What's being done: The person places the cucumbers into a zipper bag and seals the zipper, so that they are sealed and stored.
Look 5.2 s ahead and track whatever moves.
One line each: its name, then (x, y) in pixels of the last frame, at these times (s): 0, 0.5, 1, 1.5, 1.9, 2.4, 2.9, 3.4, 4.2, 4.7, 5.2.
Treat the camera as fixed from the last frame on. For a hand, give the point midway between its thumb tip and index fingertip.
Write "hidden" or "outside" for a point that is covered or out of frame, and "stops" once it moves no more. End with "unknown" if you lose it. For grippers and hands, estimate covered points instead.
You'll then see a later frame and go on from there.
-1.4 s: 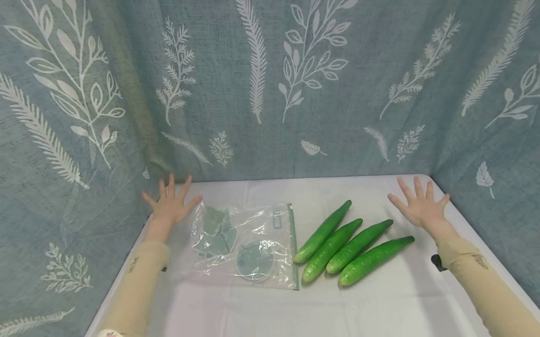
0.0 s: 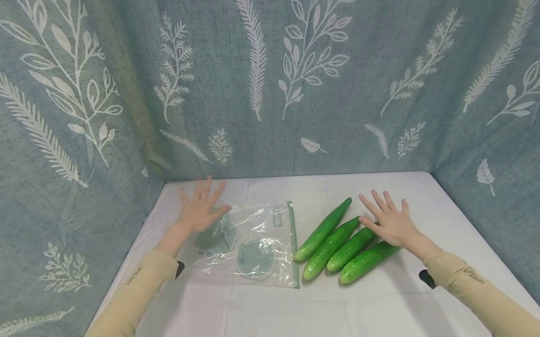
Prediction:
clear zipper bag: (236, 244) (236, 244) (236, 244) (236, 244) (236, 244) (235, 244) (223, 245) stops
green cucumber: (324, 230) (324, 230) (324, 230) (324, 230) (324, 230) (324, 230) (324, 230) (324, 227) (310, 225) stops
left hand: (219, 193) (239, 202) (263, 220) (276, 238) (281, 248) (279, 255) (269, 254) (267, 253) (269, 253) (268, 254) (260, 247)
right hand: (348, 206) (333, 213) (313, 226) (300, 243) (294, 255) (288, 265) (282, 270) (278, 271) (269, 279) stops

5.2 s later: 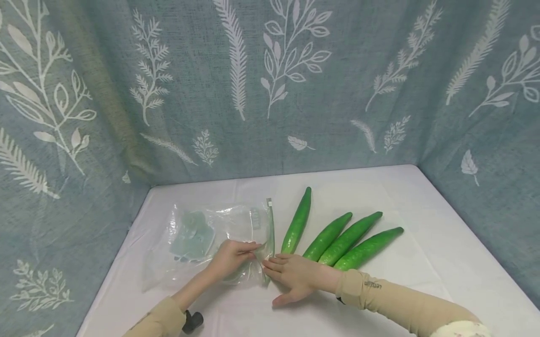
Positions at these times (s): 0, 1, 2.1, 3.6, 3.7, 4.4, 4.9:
right hand: (258, 281) (258, 281) (257, 279) (276, 262) (279, 259) (311, 233) (338, 220)

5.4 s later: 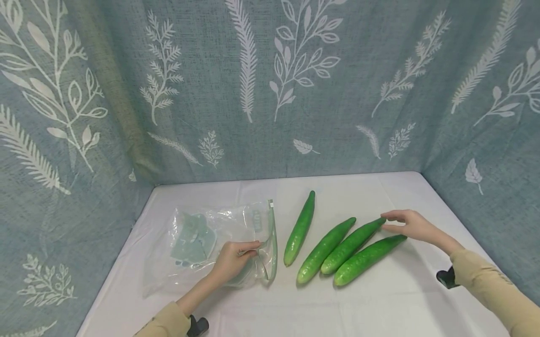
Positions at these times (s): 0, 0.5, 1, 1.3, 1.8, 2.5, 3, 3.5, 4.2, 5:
green cucumber: (350, 245) (350, 245) (350, 245) (350, 245) (350, 245) (351, 245) (355, 249) (355, 246) (365, 246) (367, 268)
green cucumber: (367, 258) (367, 258) (367, 258) (368, 258) (369, 259) (370, 260) (373, 263) (368, 256) (360, 256) (346, 253)
right hand: (368, 220) (384, 232) (384, 238) (382, 238) (386, 241) (391, 241) (395, 243) (392, 243) (384, 243) (371, 240)

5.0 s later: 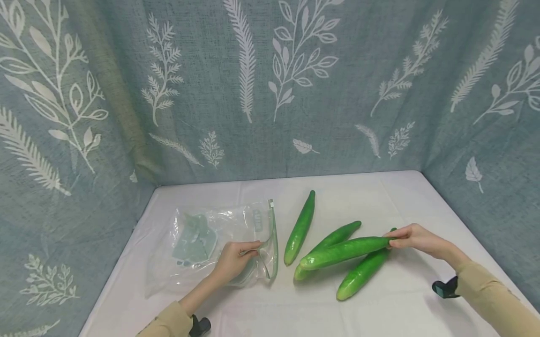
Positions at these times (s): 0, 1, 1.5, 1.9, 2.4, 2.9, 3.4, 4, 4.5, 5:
green cucumber: (345, 251) (324, 240) (315, 240) (304, 244) (295, 246) (281, 252) (270, 254) (258, 258) (251, 260) (242, 262)
right hand: (371, 239) (354, 232) (345, 233) (335, 236) (327, 238) (313, 242) (302, 244) (289, 249) (279, 251) (272, 250)

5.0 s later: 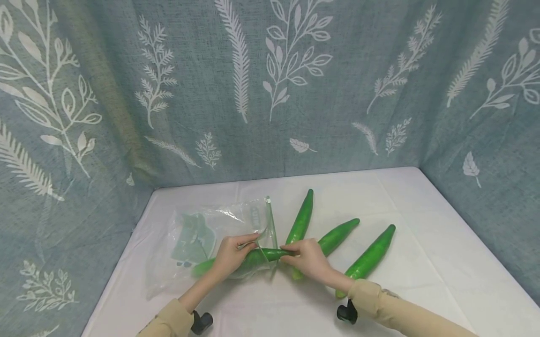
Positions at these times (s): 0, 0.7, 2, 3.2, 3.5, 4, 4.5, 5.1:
green cucumber: (240, 262) (227, 266) stops
right hand: (270, 250) (261, 254) (260, 254) (281, 252) (292, 248) (309, 243) (336, 228) (361, 220)

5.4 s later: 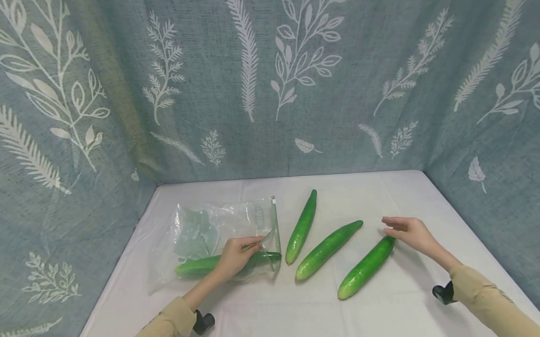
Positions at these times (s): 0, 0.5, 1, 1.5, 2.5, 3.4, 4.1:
right hand: (369, 223) (372, 224) (375, 225) (377, 227) (376, 234) (378, 241) (383, 246)

